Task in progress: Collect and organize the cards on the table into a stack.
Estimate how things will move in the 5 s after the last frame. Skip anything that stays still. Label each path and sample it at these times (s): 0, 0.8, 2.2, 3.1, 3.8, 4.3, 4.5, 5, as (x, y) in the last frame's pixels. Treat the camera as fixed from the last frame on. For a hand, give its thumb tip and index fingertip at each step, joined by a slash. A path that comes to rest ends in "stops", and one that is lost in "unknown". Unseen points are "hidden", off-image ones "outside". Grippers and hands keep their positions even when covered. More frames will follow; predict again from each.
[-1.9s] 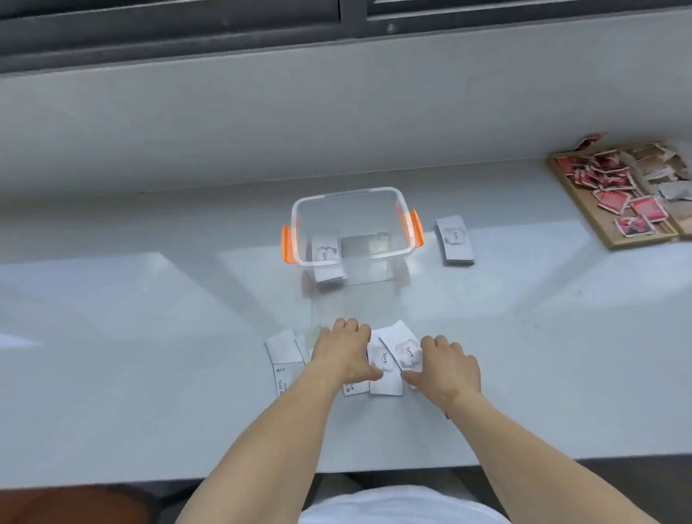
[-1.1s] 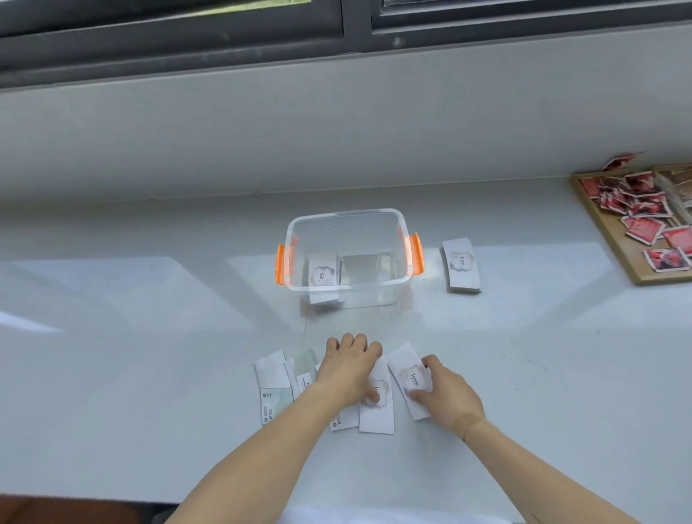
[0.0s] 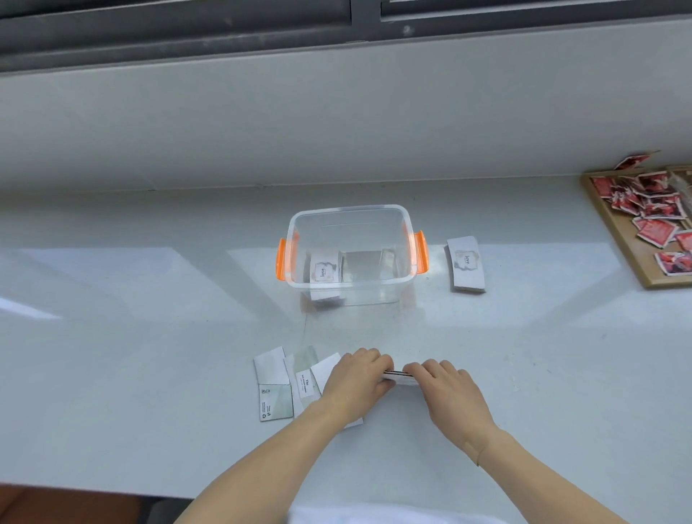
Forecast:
white and green printed card: (329, 377) (342, 395) hidden hidden hidden hidden hidden hidden
pale green labelled card: (305, 379) (305, 379) (305, 379) (305, 379) (310, 391) (332, 372) (356, 357) hidden
left hand: (391, 375)/(386, 367) (336, 414)/(352, 361) (363, 372)/(386, 367) (379, 402)/(389, 373) (296, 395)/(325, 367) (316, 358)/(325, 354) (340, 358)/(346, 356) (368, 399)/(397, 375)
right hand: (442, 388)/(408, 367) (413, 390)/(405, 365) (411, 395)/(407, 353) (411, 395)/(404, 376) (405, 403)/(400, 365) (404, 403)/(401, 362) stops

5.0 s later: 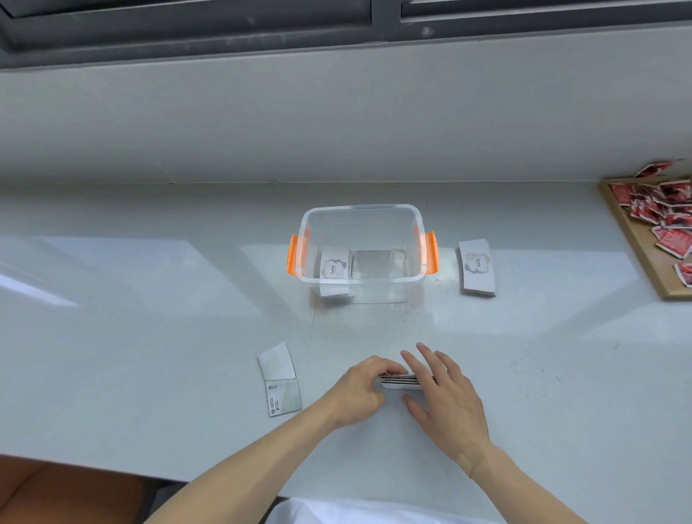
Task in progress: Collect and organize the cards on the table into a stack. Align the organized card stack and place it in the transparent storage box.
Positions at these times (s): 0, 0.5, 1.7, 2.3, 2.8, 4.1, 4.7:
white "love" card: (404, 385) (403, 386) (402, 386) (406, 387) (403, 387) (415, 376) (435, 366)
white and green printed card: (280, 379) (280, 379) (297, 378) (393, 361) hidden hidden hidden
left hand: (373, 396)/(403, 373) (390, 403)/(408, 373) (279, 356)/(293, 352) (370, 368)/(377, 362) (381, 395)/(404, 376) (403, 393)/(416, 352) (422, 363)/(422, 350)
right hand: (407, 403)/(408, 357) (412, 400)/(414, 371) (408, 400)/(407, 359) (410, 408)/(415, 358) (412, 401)/(412, 366) (408, 387)/(405, 368) (426, 369)/(437, 351)

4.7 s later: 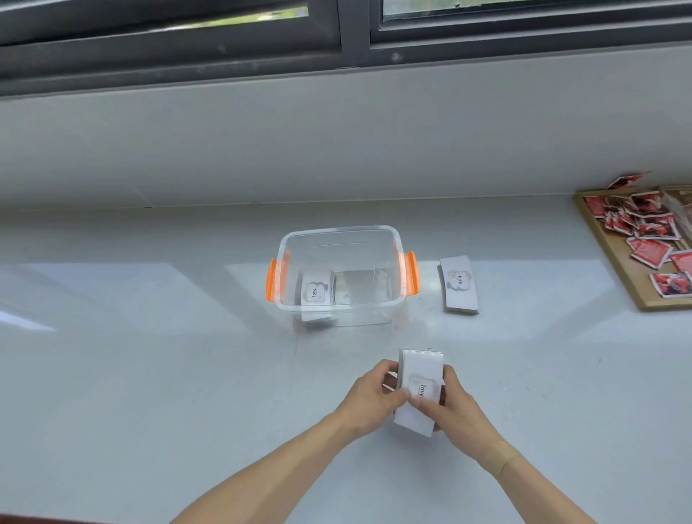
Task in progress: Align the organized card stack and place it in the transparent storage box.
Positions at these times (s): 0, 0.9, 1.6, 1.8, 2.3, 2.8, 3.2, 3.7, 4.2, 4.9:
white "love" card: (419, 391) (466, 275) (465, 276) (466, 285) (448, 366) (377, 417) (371, 400) (364, 400) (356, 376) (357, 374)
stack of white "love" cards: (458, 284) (458, 284) (462, 281) (465, 289) (457, 355) (376, 410) (370, 394) (363, 393) (355, 369) (356, 367)
left hand: (406, 388)/(406, 374) (459, 278)/(447, 273) (451, 284)/(449, 287) (452, 297)/(458, 295) (436, 376)/(413, 353) (360, 427)/(368, 396) (349, 413)/(361, 384) (352, 412)/(358, 387) (333, 391)/(333, 369) (334, 350)/(337, 335)
right hand: (410, 394)/(421, 375) (471, 280)/(472, 267) (461, 286)/(471, 286) (459, 296)/(470, 290) (459, 381)/(459, 351) (398, 424)/(374, 402) (385, 413)/(368, 388) (371, 421)/(376, 397) (375, 397)/(377, 376) (377, 390)/(378, 374)

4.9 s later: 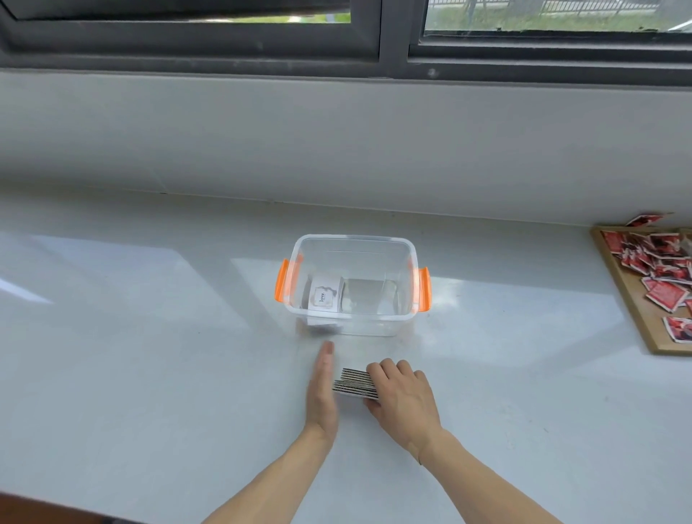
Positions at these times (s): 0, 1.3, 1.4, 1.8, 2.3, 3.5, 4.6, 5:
white "love" card: (358, 386) (369, 388) (371, 388) (389, 391) (391, 392) (361, 386) (379, 394) (387, 395)
stack of white "love" cards: (358, 379) (369, 380) (371, 381) (389, 384) (392, 384) (361, 380) (381, 384) (388, 388)
left hand: (337, 359)/(341, 344) (362, 406)/(374, 365) (364, 401)/(375, 361) (364, 396)/(372, 368) (363, 396)/(372, 369) (359, 396)/(358, 366) (375, 409)/(372, 350) (384, 423)/(379, 361)
right hand: (377, 405)/(380, 389) (377, 411)/(381, 388) (374, 408)/(379, 381) (428, 425)/(471, 365) (403, 425)/(428, 373) (387, 393)/(380, 377) (375, 408)/(375, 384) (374, 406)/(376, 386)

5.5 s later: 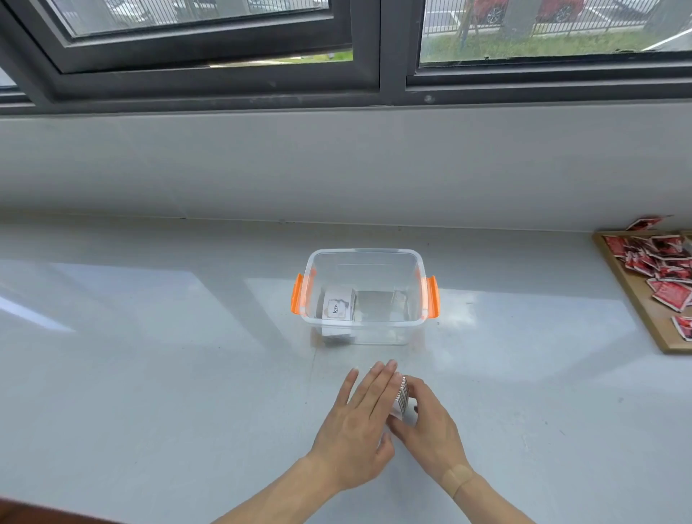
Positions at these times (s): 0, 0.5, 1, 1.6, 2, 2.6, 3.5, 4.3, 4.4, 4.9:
white "love" card: (399, 401) (388, 397) (381, 412) (383, 411) (391, 412) (377, 322) (386, 281) (394, 305) stops
stack of white "love" cards: (401, 392) (390, 385) (382, 400) (384, 400) (388, 401) (374, 322) (383, 282) (391, 306) stops
left hand: (388, 436)/(394, 375) (368, 404)/(345, 356) (370, 393)/(378, 375) (371, 387)/(382, 379) (388, 414)/(385, 381) (365, 326)/(362, 306) (377, 280)/(371, 273) (387, 303)/(386, 307) stops
right hand: (385, 415)/(393, 386) (392, 414)/(395, 391) (384, 424)/(389, 401) (383, 421)/(388, 395) (390, 415)/(394, 393) (413, 299)/(407, 288) (391, 282)/(410, 244) (388, 286)/(408, 246) stops

